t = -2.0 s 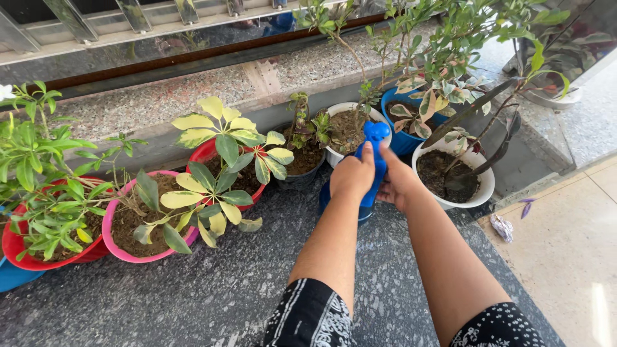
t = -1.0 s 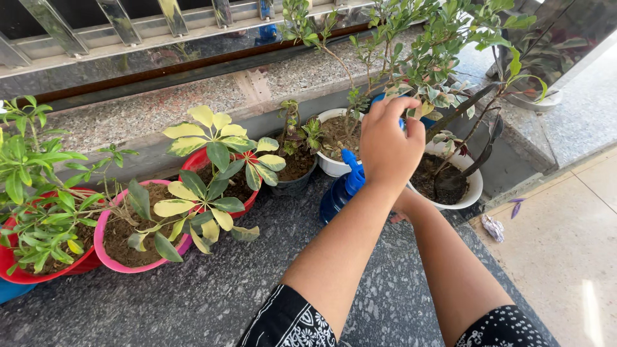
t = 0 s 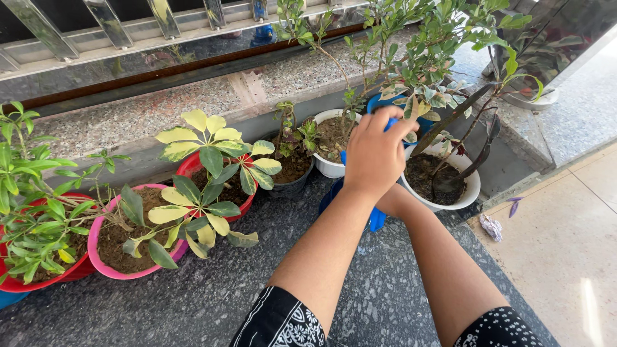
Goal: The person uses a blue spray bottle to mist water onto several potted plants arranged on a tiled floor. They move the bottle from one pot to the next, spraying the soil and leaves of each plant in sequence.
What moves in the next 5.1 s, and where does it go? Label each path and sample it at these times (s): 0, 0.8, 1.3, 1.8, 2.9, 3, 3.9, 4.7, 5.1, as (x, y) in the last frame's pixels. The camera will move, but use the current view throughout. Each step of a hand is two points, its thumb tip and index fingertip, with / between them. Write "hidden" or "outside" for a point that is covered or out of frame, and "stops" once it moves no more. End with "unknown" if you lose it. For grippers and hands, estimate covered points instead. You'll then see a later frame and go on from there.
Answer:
left hand: (398, 143)/(414, 128) (373, 166)/(382, 150) (394, 148)/(396, 123) (372, 160)/(387, 152) (371, 168)/(383, 163) (383, 152)/(397, 143) (372, 171)/(368, 148) (365, 152)/(354, 173) (364, 157)/(357, 173)
right hand: (359, 194)/(356, 184) (362, 193)/(371, 191) (365, 191)/(369, 194) (363, 191)/(371, 191) (358, 193)/(368, 195) (355, 187)/(364, 189) (361, 179)/(366, 192) (363, 146)/(360, 164) (360, 152)/(355, 168)

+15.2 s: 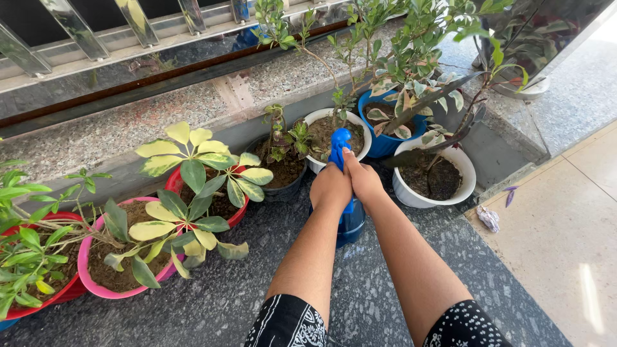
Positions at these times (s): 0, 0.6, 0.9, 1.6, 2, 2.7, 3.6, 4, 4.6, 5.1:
blue pump spray bottle: (346, 198) (352, 196) (353, 193) (347, 191) (350, 193) (352, 194) (352, 194) (348, 195) (356, 195) (363, 183)
left hand: (349, 158)/(337, 175) (354, 156)/(345, 174) (352, 154)/(344, 169) (350, 150)/(341, 167) (351, 152)/(342, 169) (353, 153)/(344, 170) (351, 155)/(344, 172) (349, 156)/(343, 169) (357, 156)/(347, 169) (373, 150)/(362, 164)
right hand: (347, 152)/(341, 174) (350, 150)/(346, 171) (351, 148)/(347, 163) (348, 145)/(339, 165) (348, 148)/(343, 168) (350, 149)/(344, 167) (350, 149)/(345, 170) (345, 152)/(340, 168) (356, 150)/(348, 170) (372, 143)/(363, 161)

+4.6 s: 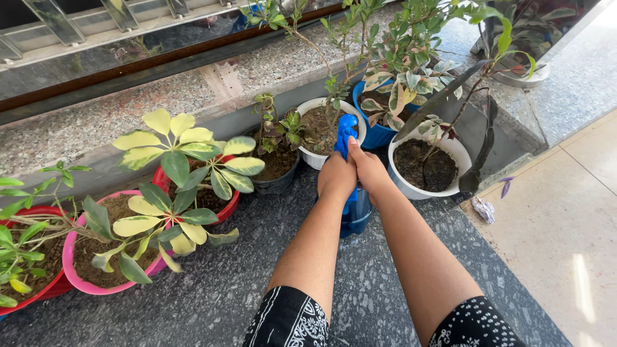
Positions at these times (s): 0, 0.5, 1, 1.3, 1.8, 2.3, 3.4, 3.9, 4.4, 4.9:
blue pump spray bottle: (352, 186) (359, 174) (378, 167) (377, 168) (376, 170) (376, 173) (391, 208) (404, 212) (398, 207) (401, 204)
left hand: (353, 146)/(342, 160) (369, 140)/(359, 154) (392, 139)/(379, 147) (394, 141)/(380, 150) (393, 141)/(378, 153) (393, 144)/(379, 151) (424, 159)/(408, 173) (436, 165)/(420, 178) (432, 165)/(419, 179) (440, 162)/(420, 177)
right hand: (352, 140)/(344, 161) (368, 132)/(359, 152) (394, 132)/(379, 147) (395, 132)/(379, 149) (395, 132)/(379, 150) (392, 137)/(384, 154) (426, 142)/(411, 155) (434, 149)/(425, 158) (431, 154)/(422, 162) (442, 146)/(426, 157)

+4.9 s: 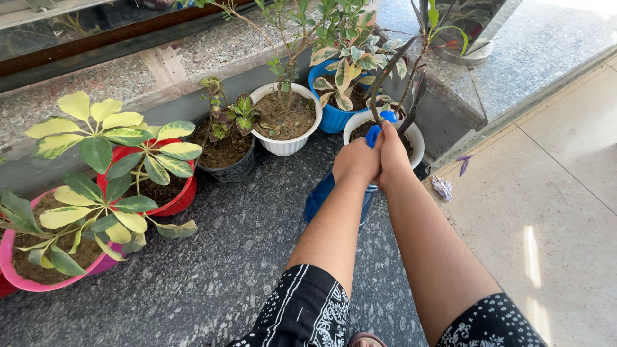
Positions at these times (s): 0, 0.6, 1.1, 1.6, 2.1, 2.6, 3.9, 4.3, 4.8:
blue pump spray bottle: (352, 179) (350, 179) (351, 181) (345, 180) (345, 182) (344, 179) (339, 179) (342, 180) (334, 171)
left hand: (383, 135)/(369, 152) (380, 138)/(365, 157) (375, 145)/(367, 155) (369, 142)/(359, 158) (370, 143)/(360, 156) (370, 144)/(360, 155) (370, 139)/(358, 157) (364, 144)/(358, 155) (354, 126)/(343, 141)
right hand: (386, 121)/(373, 133) (386, 122)/(373, 134) (380, 131)/(373, 141) (375, 124)/(367, 140) (375, 127)/(369, 140) (377, 130)/(369, 141) (375, 123)/(366, 138) (369, 130)/(364, 142) (357, 116)/(347, 131)

